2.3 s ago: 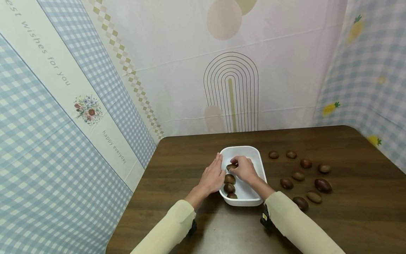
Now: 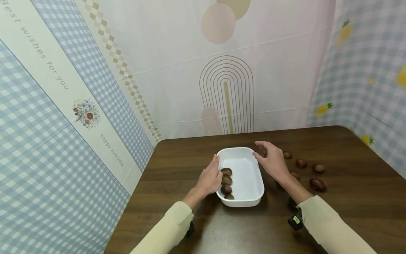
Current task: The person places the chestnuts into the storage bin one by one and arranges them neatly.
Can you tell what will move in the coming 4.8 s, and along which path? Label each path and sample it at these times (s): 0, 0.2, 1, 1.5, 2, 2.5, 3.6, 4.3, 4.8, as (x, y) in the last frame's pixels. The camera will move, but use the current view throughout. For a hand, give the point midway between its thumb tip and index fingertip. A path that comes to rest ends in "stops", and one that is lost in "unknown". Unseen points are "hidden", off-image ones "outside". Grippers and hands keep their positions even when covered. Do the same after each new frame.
large dark reddish chestnut: (318, 184) (318, 184) (318, 184) (318, 184) (317, 184) (317, 186) (305, 174) (276, 157) (251, 155)
right hand: (256, 148) (266, 148) (306, 158) (316, 172) (316, 179) (317, 183) (304, 173) (274, 156) (252, 153)

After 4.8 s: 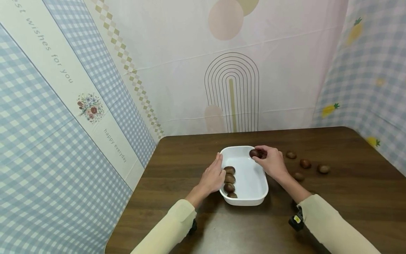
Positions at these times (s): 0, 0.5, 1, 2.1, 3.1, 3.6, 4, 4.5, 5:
large dark reddish chestnut: (256, 154) (241, 155) (234, 157) (228, 162) stops
right hand: (256, 153) (241, 153) (233, 156) (229, 161) (252, 145) (282, 144) (308, 160) (313, 179) (313, 189)

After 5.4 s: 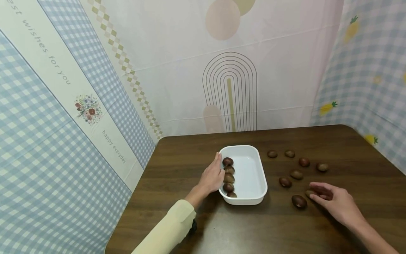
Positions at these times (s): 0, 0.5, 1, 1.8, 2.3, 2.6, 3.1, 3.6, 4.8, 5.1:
light brown oblong chestnut: (311, 195) (312, 195) (310, 194) (279, 172) (256, 172) (248, 176) (243, 185) (241, 192) stops
right hand: (311, 190) (311, 192) (308, 192) (277, 171) (255, 171) (247, 175) (241, 185) (241, 191) (239, 187) (246, 173)

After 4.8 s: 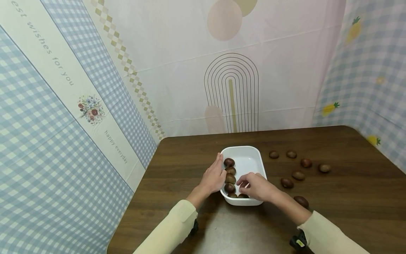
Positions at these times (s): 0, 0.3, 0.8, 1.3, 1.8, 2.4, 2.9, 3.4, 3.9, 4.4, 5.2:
dark brown chestnut: (301, 202) (301, 202) (301, 202) (301, 202) (301, 202) (301, 202) (300, 203) (301, 206) (293, 208) (284, 195) (253, 173)
right hand: (240, 188) (247, 174) (279, 162) (298, 174) (298, 194) (298, 201) (299, 201) (299, 204) (291, 203) (284, 192) (252, 171)

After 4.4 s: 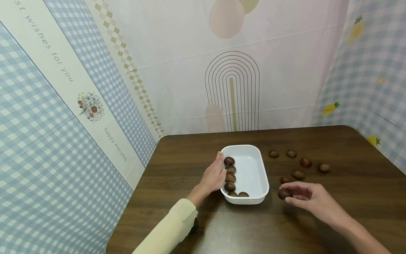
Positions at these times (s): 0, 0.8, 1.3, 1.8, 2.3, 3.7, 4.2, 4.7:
dark brown chestnut: (285, 194) (253, 172) (244, 174) (241, 182) (240, 186) stops
right hand: (284, 191) (253, 170) (244, 173) (240, 182) (240, 186) (268, 158) (284, 168) (286, 178)

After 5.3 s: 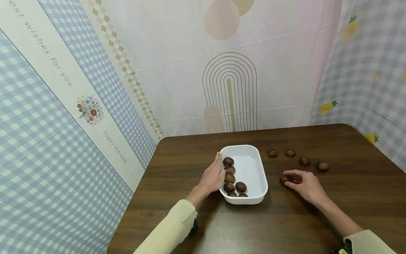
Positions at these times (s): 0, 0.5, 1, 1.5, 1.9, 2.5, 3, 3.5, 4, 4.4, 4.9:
reddish brown chestnut: (285, 181) (286, 180) (284, 182) (279, 179) (275, 171) (264, 166) (256, 165) (247, 166) (243, 169) (241, 174) (239, 178)
right hand: (285, 178) (285, 180) (282, 181) (277, 177) (273, 171) (264, 165) (256, 164) (247, 165) (243, 168) (240, 172) (239, 177)

